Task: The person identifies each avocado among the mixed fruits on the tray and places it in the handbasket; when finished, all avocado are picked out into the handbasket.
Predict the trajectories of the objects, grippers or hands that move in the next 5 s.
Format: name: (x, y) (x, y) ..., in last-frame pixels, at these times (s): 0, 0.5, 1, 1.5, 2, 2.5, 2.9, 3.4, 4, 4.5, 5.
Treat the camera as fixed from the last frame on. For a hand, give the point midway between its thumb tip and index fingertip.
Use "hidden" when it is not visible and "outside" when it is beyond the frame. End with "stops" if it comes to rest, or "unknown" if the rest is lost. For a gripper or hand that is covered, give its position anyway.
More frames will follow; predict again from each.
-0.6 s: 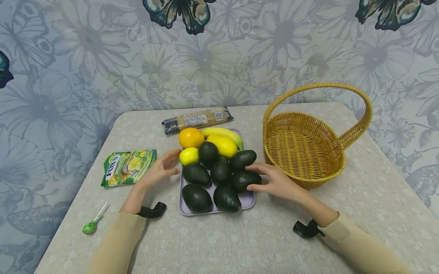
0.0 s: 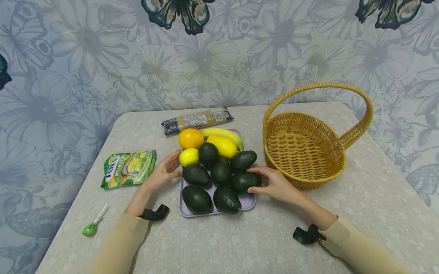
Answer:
dark green avocado: (246, 182) (245, 183) (248, 182) (270, 157) (292, 152) (291, 163) (293, 165) (296, 169) (299, 172) stops
right hand: (242, 181) (240, 184) (243, 183) (266, 160) (288, 153) (284, 164) (286, 166) (290, 167) (285, 156) (244, 153) (233, 151)

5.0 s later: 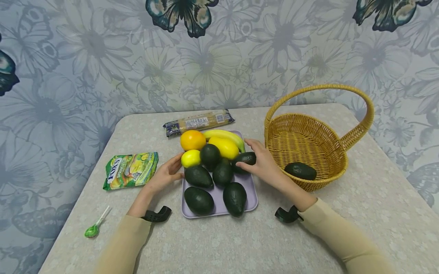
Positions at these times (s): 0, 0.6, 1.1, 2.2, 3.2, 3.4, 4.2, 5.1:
dark green avocado: (244, 161) (245, 162) (245, 165) (246, 168) (289, 147) (286, 150) (285, 154) (287, 156)
right hand: (235, 151) (237, 155) (237, 162) (237, 166) (280, 145) (276, 148) (275, 153) (280, 147)

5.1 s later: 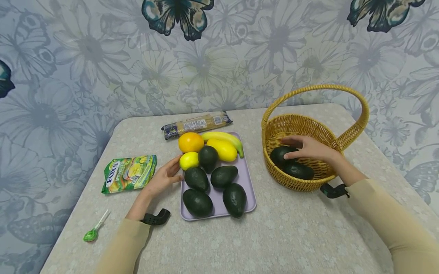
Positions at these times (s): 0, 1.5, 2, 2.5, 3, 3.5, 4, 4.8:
dark green avocado: (235, 199) (235, 199) (233, 201) (233, 202) (241, 190) (289, 145) (309, 143) (303, 150)
right hand: (277, 148) (232, 194) (229, 199) (228, 201) (238, 189) (286, 146) (304, 143) (298, 150)

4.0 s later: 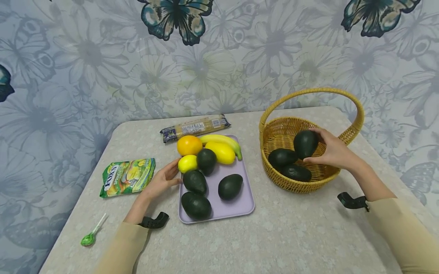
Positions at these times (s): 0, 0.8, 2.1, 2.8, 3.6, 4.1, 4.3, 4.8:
dark green avocado: (306, 145) (301, 152) (302, 156) stops
dark green avocado: (230, 186) (230, 186) (230, 186) (230, 186) (230, 185) (229, 191) (230, 189) (260, 157)
right hand: (301, 145) (296, 152) (292, 146) (229, 178) (219, 186) (218, 192) (220, 189) (249, 157)

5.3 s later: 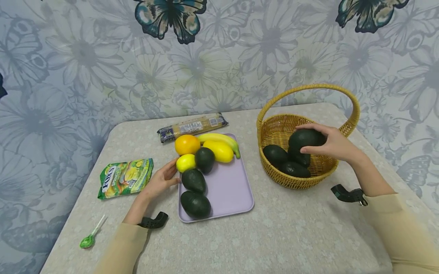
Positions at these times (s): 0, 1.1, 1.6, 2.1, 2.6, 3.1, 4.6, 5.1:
dark green avocado: (307, 142) (319, 159) (319, 161) (318, 162) stops
right hand: (293, 140) (305, 159) (305, 158) (305, 157) (301, 150) (258, 146) (195, 154) (199, 159)

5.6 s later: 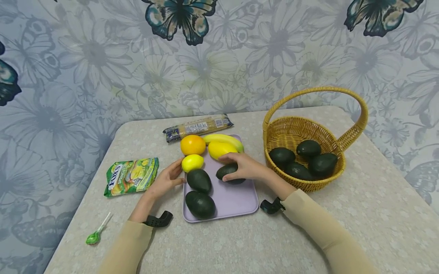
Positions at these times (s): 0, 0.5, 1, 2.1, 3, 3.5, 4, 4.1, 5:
dark green avocado: (230, 174) (232, 178) (231, 185) (293, 148) (310, 151) (304, 150) (303, 153) stops
right hand: (215, 169) (224, 178) (226, 185) (291, 147) (304, 150) (296, 149) (294, 151) (294, 150) (221, 155)

